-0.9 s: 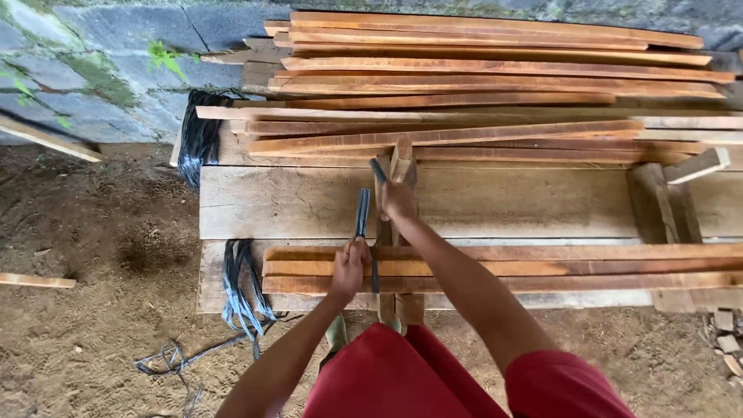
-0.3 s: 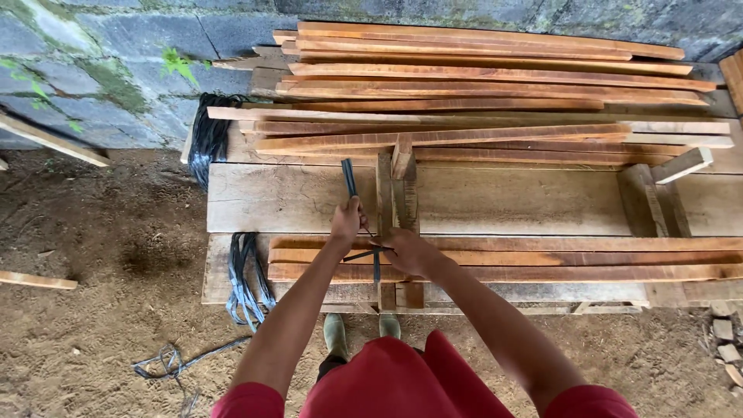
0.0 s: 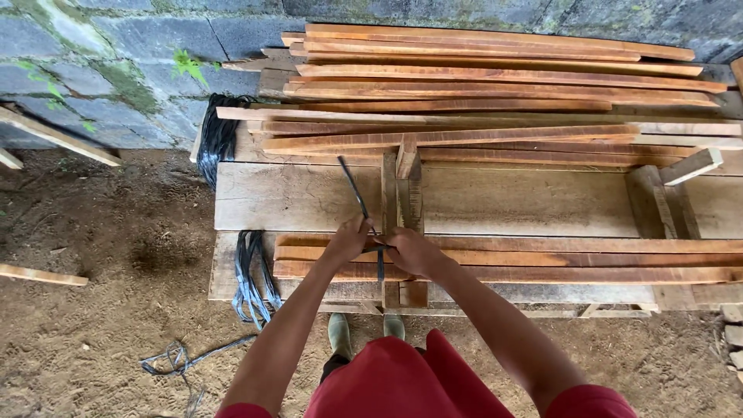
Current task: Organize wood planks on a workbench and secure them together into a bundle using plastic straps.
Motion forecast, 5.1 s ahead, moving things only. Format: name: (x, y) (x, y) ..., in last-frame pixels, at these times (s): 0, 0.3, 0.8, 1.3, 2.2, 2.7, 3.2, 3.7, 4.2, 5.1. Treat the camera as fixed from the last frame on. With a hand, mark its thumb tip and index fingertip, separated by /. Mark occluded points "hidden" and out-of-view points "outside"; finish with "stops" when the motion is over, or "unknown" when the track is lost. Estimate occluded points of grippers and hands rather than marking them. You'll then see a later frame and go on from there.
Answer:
dark plastic strap: (376, 240) (375, 237) (382, 231) (377, 227) (377, 237) (377, 237) (377, 234) (373, 223) (371, 222) (374, 215)
left hand: (371, 217)/(374, 218) (374, 220)/(374, 235) (386, 238)/(382, 229) (384, 235)/(381, 229) (370, 237)/(370, 229) (373, 232)/(376, 227) (380, 233)/(375, 230) (371, 234)/(367, 242) (373, 234)/(370, 242) (346, 223)/(338, 233)
right hand: (388, 251)/(383, 245) (395, 247)/(385, 240) (404, 217)/(393, 202) (370, 201)/(378, 199) (380, 232)/(377, 232) (378, 225)/(386, 236) (377, 224)/(382, 231) (366, 201)/(375, 202) (367, 202)/(368, 202) (452, 221)/(466, 236)

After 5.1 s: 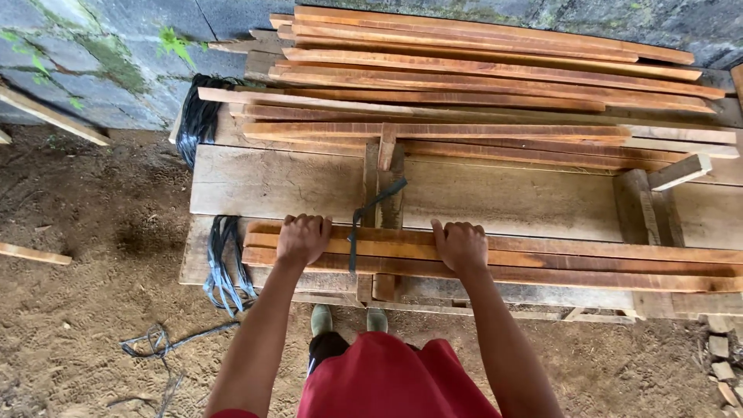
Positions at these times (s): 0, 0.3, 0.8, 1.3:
left hand: (326, 223)/(318, 233) (324, 218)/(317, 229) (322, 225)/(319, 228) (322, 243)/(319, 223)
right hand: (436, 227)/(450, 241) (439, 226)/(447, 239) (440, 228)/(450, 236) (440, 229)/(447, 219)

